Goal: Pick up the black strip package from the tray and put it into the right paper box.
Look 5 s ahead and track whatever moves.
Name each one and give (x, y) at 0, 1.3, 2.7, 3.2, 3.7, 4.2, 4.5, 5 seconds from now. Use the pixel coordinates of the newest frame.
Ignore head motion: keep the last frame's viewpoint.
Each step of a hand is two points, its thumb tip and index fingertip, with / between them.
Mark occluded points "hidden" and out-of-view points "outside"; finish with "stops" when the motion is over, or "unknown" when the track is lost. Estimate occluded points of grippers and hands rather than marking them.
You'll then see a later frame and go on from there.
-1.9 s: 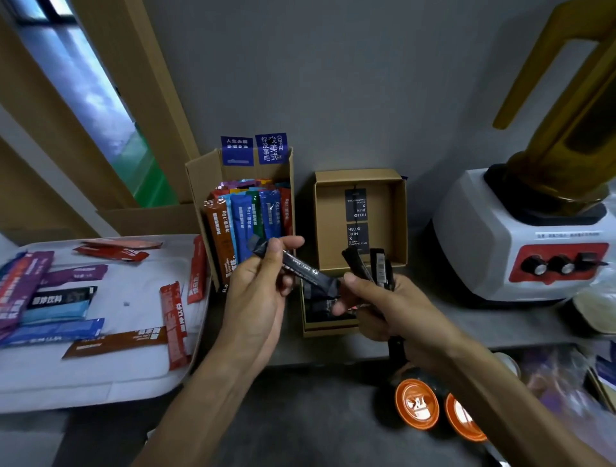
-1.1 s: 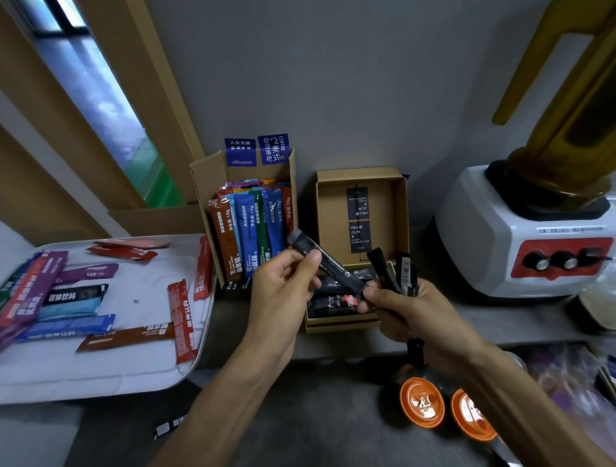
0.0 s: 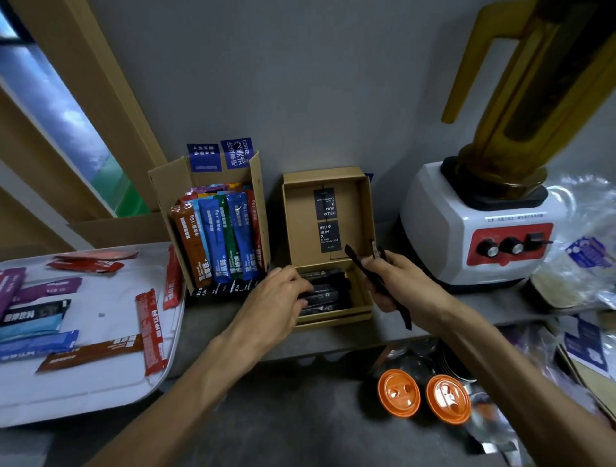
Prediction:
slim black stick packet: (368, 273) (327, 260) (324, 272) hidden hidden hidden hidden hidden
slim black stick packet: (376, 258) (394, 258) (397, 277) (336, 277) (322, 245) (319, 274) hidden hidden
slim black stick packet: (400, 306) (407, 295) (413, 313) (407, 299) (396, 306) (417, 285) (380, 272) (343, 257)
left hand: (312, 295)/(318, 276) (288, 262)/(292, 254) (308, 272)/(318, 258) (311, 269)/(315, 267) (326, 251)/(325, 253) (332, 302)/(331, 301) (347, 277)/(350, 276) (313, 270)/(318, 269)
right hand: (361, 259)/(361, 273) (376, 242)/(366, 266) (386, 265)/(364, 268) (370, 278)/(365, 286) (364, 272)/(353, 287) (420, 244)/(402, 254) (408, 234)/(374, 231) (388, 248)/(373, 245)

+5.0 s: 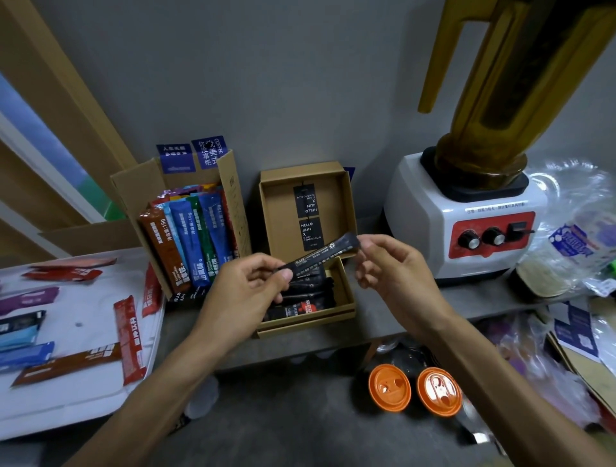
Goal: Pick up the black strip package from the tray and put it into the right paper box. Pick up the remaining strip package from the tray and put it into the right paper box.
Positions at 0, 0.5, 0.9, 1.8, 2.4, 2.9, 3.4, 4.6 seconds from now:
slim black stick packet: (318, 257) (301, 276) (299, 274) hidden hidden hidden hidden hidden
dark blue strip packet: (21, 357) (21, 357) (21, 357) (21, 357) (21, 357) hidden hidden (141, 260)
light blue strip packet: (16, 338) (16, 338) (16, 338) (16, 338) (16, 338) (10, 335) (77, 270) hidden
brown strip packet: (67, 364) (67, 364) (67, 364) outside outside hidden hidden (119, 288)
purple strip packet: hidden outside outside outside outside outside outside (159, 240)
red strip packet: (151, 290) (151, 290) (151, 290) (151, 290) (95, 282) (87, 274) (76, 265) hidden
wide black strip packet with white lettering: (20, 322) (20, 322) (20, 322) (20, 322) (20, 322) (17, 321) (76, 237) (191, 230)
red strip packet: (129, 339) (129, 339) (129, 339) (122, 329) (87, 279) (49, 319) (73, 285) (189, 245)
left hand: (287, 273)/(292, 271) (278, 289)/(280, 271) (281, 294)/(285, 276) (1, 374)/(4, 362) outside outside outside (140, 289)/(140, 266)
right hand: (363, 246)/(349, 243) (320, 271)/(325, 276) (319, 268)/(326, 265) (110, 329)/(118, 317) (93, 290)/(101, 283) (15, 340)/(27, 321) (36, 288)/(39, 258) (140, 243)/(146, 241)

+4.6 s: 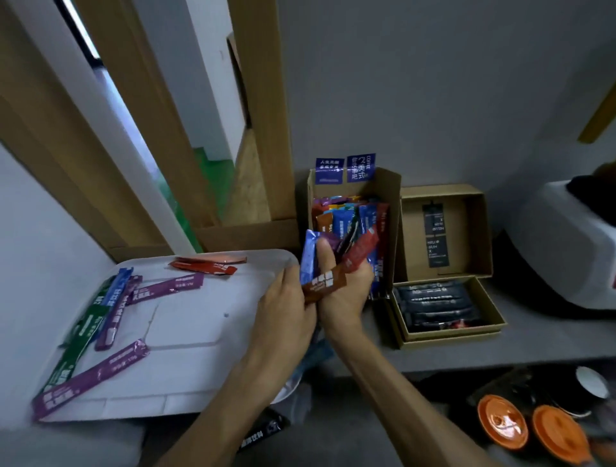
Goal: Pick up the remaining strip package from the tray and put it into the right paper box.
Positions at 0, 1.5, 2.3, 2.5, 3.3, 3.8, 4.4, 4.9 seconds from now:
dark blue strip packet: (309, 260) (378, 264) (447, 233) (437, 238) (480, 230) stops
light blue strip packet: hidden (378, 280) (468, 233) (492, 227) (532, 216) (525, 215) (500, 219) (573, 234)
brown strip packet: (323, 283) (363, 277) (438, 223) (450, 218) (446, 195) (448, 209) (457, 233) (465, 221)
purple strip packet: (329, 244) (508, 284) (472, 251) (457, 258) (537, 285) (531, 291) (574, 286) (586, 287)
red strip packet: hidden (484, 313) (472, 269) (455, 274) (540, 310) (536, 308) (571, 305) (582, 311)
wide black strip packet with white lettering: (349, 237) (506, 212) (441, 212) (434, 215) (477, 225) (491, 229) (540, 219) (552, 219)
red strip packet: (359, 250) hidden (507, 289) (491, 293) (567, 324) (571, 322) (611, 325) outside
coral red strip packet: hidden (525, 227) (456, 210) (448, 212) (499, 222) (507, 227) (561, 221) (574, 222)
left hand: (314, 287)/(309, 265) (388, 296)/(369, 288) (436, 236)/(431, 225) (445, 223)/(446, 226) (458, 197)/(457, 203) (452, 217)/(446, 212) (433, 243)/(435, 225) (455, 213)/(452, 206)
right hand: (320, 244)/(322, 243) (470, 214)/(478, 240) (439, 231)/(442, 231) (431, 232)/(437, 232) (474, 246)/(457, 243) (484, 247)/(481, 248) (528, 231)/(532, 239) (541, 233)/(544, 243)

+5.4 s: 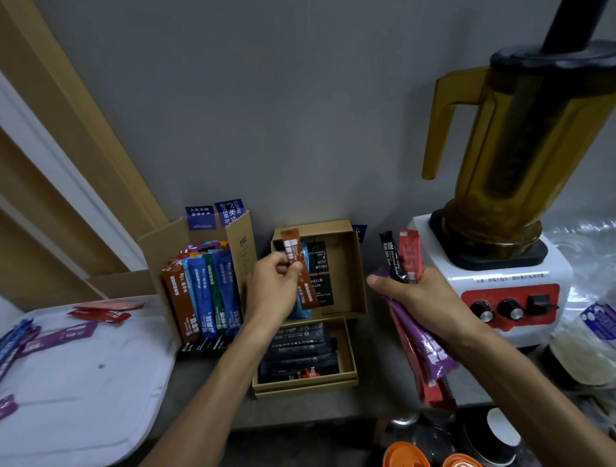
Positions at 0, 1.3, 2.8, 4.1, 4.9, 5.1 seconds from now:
brown strip packet: (299, 270) (282, 294) stops
purple strip packet: (420, 337) (351, 295) (331, 278) (313, 269) stops
red strip packet: (417, 364) hidden (391, 348) (355, 305) (285, 283) (290, 280)
wide black strip packet with white lettering: (392, 259) (386, 235) (410, 264) (412, 246) (360, 312) (359, 307)
red strip packet: (441, 387) hidden (411, 362) (382, 341) (401, 393) (398, 391)
coral red strip packet: (411, 262) (402, 240) (425, 272) (429, 252) (375, 289) (373, 287)
left hand: (297, 259)/(299, 259) (376, 335)/(363, 322) (341, 288)/(340, 262) (348, 324)/(345, 313) (285, 253)/(285, 259) (285, 241)/(291, 255)
right hand: (369, 276)/(378, 284) (363, 230)/(362, 244) (385, 262)/(390, 277) (390, 246)/(390, 254) (338, 303)/(339, 314) (337, 303)/(338, 313)

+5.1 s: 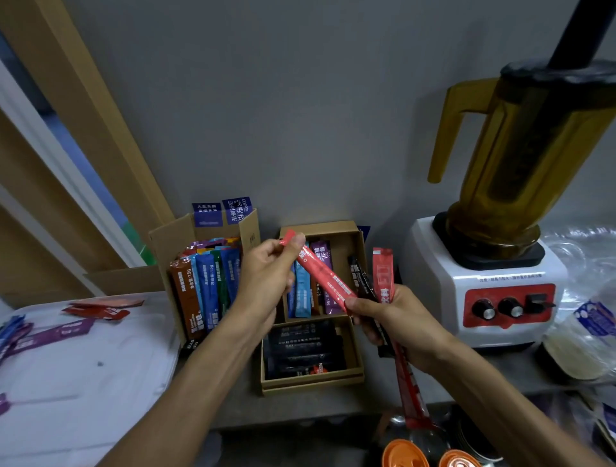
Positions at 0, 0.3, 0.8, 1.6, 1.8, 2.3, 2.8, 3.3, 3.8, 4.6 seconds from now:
red strip packet: (320, 272) (340, 270) (359, 270) (354, 270) (354, 270) (354, 270) (354, 270) hidden hidden hidden
wide black strip packet with white lettering: (370, 303) (385, 301) (403, 304) (390, 302) (382, 301) (333, 281) (342, 270) (353, 271) stops
red strip packet: (410, 383) (422, 386) (436, 397) (419, 389) (417, 386) (397, 388) (419, 385) (418, 377) (404, 364) (319, 284)
coral red strip packet: (384, 284) (398, 287) (418, 293) (407, 286) (399, 283) (386, 288) (417, 291) (421, 284) (427, 274) (383, 286)
left hand: (299, 238)/(303, 252) (324, 262)/(325, 262) (356, 268)/(353, 254) (329, 296)/(325, 259) (341, 267)/(343, 260) (303, 251)/(301, 250) (343, 268)/(343, 272) (355, 270)/(351, 271) (360, 271)/(352, 251) (293, 274)/(298, 258)
right hand: (348, 299)/(349, 309) (366, 297)/(368, 310) (387, 301)/(389, 318) (373, 286)/(372, 305) (366, 284)/(364, 302) (351, 294)/(346, 299) (392, 285)/(385, 310) (396, 277)/(386, 296) (402, 259)/(388, 278) (346, 291)/(344, 280)

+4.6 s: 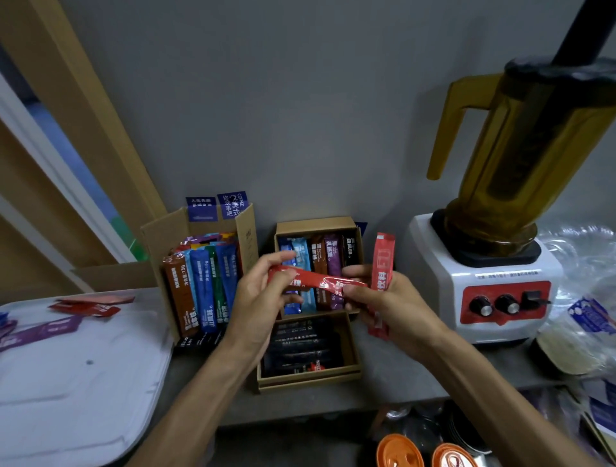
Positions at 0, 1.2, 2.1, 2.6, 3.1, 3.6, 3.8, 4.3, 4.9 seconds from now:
red strip packet: (318, 281) (337, 271) (337, 269) (337, 269) (337, 269) (337, 269) (337, 269) hidden hidden
coral red strip packet: (381, 283) (402, 303) (328, 270) (313, 268) (323, 274) (323, 273) (323, 273) hidden hidden
purple strip packet: (41, 332) (41, 332) (41, 332) (41, 332) (41, 332) (41, 332) (41, 332) (41, 332) (87, 317)
bunch of red and orange strip packets: (89, 305) (89, 305) (89, 305) (89, 305) (89, 305) (89, 305) (89, 305) (89, 305) (70, 306)
left hand: (291, 271)/(296, 255) (342, 270)/(335, 249) (292, 257)/(291, 243) (314, 275)/(315, 280) (330, 292)/(321, 240) (329, 293)/(320, 239) (256, 307)/(256, 284) outside outside
right hand: (345, 288)/(343, 277) (398, 273)/(381, 295) (361, 284)/(356, 274) (364, 270)/(359, 266) (360, 287)/(364, 275) (365, 284)/(370, 276) (313, 283)/(312, 279) (19, 351)/(14, 344) (72, 321)/(80, 309)

